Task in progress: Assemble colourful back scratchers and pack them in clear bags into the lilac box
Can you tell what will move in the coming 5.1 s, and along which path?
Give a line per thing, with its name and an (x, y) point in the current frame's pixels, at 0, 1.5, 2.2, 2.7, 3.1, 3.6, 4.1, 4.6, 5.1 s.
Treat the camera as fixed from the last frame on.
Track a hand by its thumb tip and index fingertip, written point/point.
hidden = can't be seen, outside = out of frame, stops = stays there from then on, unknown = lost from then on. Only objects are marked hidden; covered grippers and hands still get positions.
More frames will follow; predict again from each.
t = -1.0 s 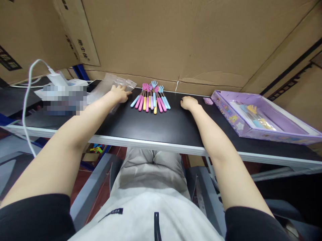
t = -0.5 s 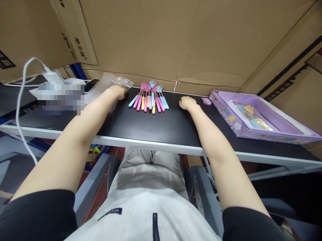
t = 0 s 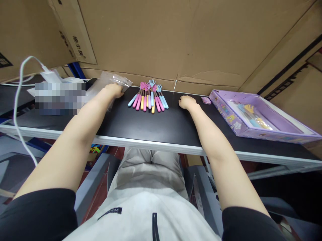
yellow back scratcher: (256, 116) (256, 116) (256, 116) (256, 116) (257, 116) (255, 94) (219, 55) (187, 88) (186, 91)
short clear plastic bag: (255, 115) (255, 115) (255, 115) (255, 115) (255, 114) (253, 92) (221, 50) (191, 86) (188, 90)
lilac header card: hidden hidden hidden hidden hidden (239, 82) (226, 78) (212, 74) (211, 86)
left hand: (122, 94)/(121, 91) (122, 92)/(125, 87) (142, 88)/(142, 91) (143, 90)/(142, 94) (143, 91)/(143, 94) (146, 93)/(145, 97) (150, 94)/(148, 99) (166, 100)/(165, 101) (166, 98)/(164, 100)
right hand: (180, 100)/(181, 100) (180, 101)/(181, 101) (186, 99)/(183, 98) (246, 88)/(242, 98) (255, 122)/(255, 118) (260, 109)/(269, 102) (205, 66)/(211, 61) (178, 85)/(180, 87) (184, 81)/(182, 88)

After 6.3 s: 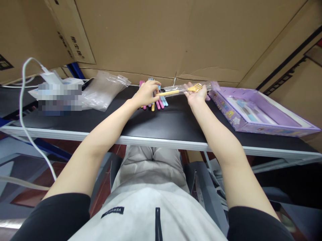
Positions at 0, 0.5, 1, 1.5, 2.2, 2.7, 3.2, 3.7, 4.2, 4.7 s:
yellow back scratcher: (180, 91) (177, 90) (155, 82) (155, 91) (158, 94) stops
short clear plastic bag: (190, 89) (190, 88) (207, 85) (196, 89) (180, 101) (176, 106) (168, 110) (165, 116) (163, 115) (159, 117)
lilac header card: (215, 86) (215, 85) (235, 89) (222, 84) (192, 80) (181, 81) (166, 85) (161, 87) (160, 85) (162, 89)
left hand: (157, 96)/(158, 96) (160, 94)/(158, 96) (152, 87)/(152, 89) (156, 95)/(157, 93) (161, 109)/(160, 105) (159, 108)/(161, 102) (160, 93)/(160, 91) (157, 92)/(154, 89) (155, 91)/(155, 88) (158, 93)/(159, 86)
right hand: (203, 80)/(194, 79) (204, 83)/(196, 79) (225, 81)/(219, 76) (213, 73)/(200, 76) (185, 79)/(186, 81) (175, 89)/(177, 88) (163, 97)/(162, 94) (157, 101)/(158, 98) (165, 92)/(169, 89) (165, 94)/(164, 89)

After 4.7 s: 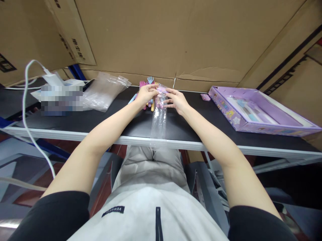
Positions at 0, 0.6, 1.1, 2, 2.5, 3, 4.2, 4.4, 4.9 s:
short clear plastic bag: (159, 117) (152, 118) (147, 119) (149, 115) (149, 113) (156, 101) (153, 65) (126, 66) (110, 86)
lilac header card: (163, 90) (166, 92) (166, 94) (207, 96) stops
left hand: (158, 93)/(159, 86) (161, 95)/(162, 83) (157, 97)/(160, 87) (154, 95)/(152, 89) (154, 94)/(156, 92) (148, 86)/(148, 74) (150, 88)/(153, 71) (133, 82)/(129, 71) (122, 96)/(117, 88)
right hand: (165, 94)/(164, 90) (171, 91)/(171, 91) (170, 93)/(171, 91) (215, 96)/(213, 93) unknown

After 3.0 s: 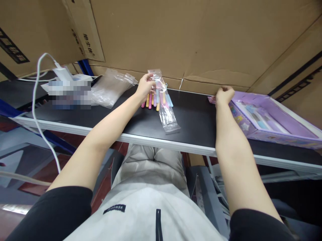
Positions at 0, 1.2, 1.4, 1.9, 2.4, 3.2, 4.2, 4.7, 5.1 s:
short clear plastic bag: (165, 102) (166, 64) (137, 63) (118, 83) (115, 85) stops
blue back scratcher: (257, 116) (257, 116) (257, 116) (257, 116) (257, 116) (257, 116) (257, 116) (259, 114) (270, 101)
long clear plastic bag: (258, 117) (258, 117) (258, 117) (258, 117) (258, 117) (258, 117) (258, 117) (258, 114) (271, 99)
left hand: (155, 86)/(155, 73) (157, 87)/(161, 70) (140, 80)/(137, 69) (128, 93)/(124, 85) (127, 95)/(124, 88) (130, 89)/(128, 85) (140, 82)/(141, 81) (144, 82)/(144, 82) (144, 83)/(145, 83)
right hand: (220, 88)/(218, 85) (173, 87)/(171, 87) (171, 99)/(170, 97) unknown

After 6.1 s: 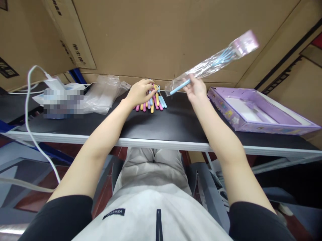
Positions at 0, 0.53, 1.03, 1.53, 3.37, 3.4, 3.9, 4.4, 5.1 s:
blue back scratcher: (202, 73) (186, 87) (176, 90) (174, 90) (146, 84) stops
long clear plastic bag: (211, 65) (192, 84) (183, 88) (185, 87) (199, 85) (199, 85) (197, 86) (180, 96) (163, 125)
pink header card: (247, 42) (220, 74) (211, 85) (212, 83) (228, 83) (228, 83) (227, 82) (201, 75) (164, 94)
left hand: (154, 91)/(155, 92) (164, 100)/(161, 101) (151, 96)/(154, 94) (152, 96)/(154, 93) (87, 104)/(73, 103) (85, 103)/(72, 102) unknown
right hand: (187, 71)/(190, 73) (178, 80)/(179, 87) (192, 77)/(186, 83) (201, 79)/(194, 80) (224, 80)/(213, 74) (223, 80)/(212, 74) (221, 79)/(209, 73) (197, 73)/(190, 77) (162, 102)/(161, 98)

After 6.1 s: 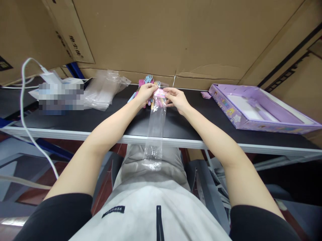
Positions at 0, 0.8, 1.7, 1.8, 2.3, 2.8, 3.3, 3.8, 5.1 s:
long clear plastic bag: (156, 129) (146, 119) (146, 117) (146, 116) (148, 112) (149, 112) (150, 112) (167, 89) (97, 80)
pink header card: (160, 94) (167, 90) (187, 80) (196, 80) (206, 93) stops
left hand: (159, 87)/(156, 89) (165, 94)/(163, 95) (159, 94)/(158, 95) (158, 92)/(157, 93) (154, 88)/(153, 88) (154, 88)/(154, 88) (156, 87)/(156, 90) (170, 95)/(164, 79) (104, 85)/(94, 74)
right hand: (162, 94)/(163, 91) (170, 89)/(173, 90) (191, 81)/(191, 81) (202, 81)/(202, 80) (213, 92)/(213, 89) (206, 82)/(204, 81) (156, 90)/(162, 96) (174, 80)/(178, 85) (173, 100)/(175, 96)

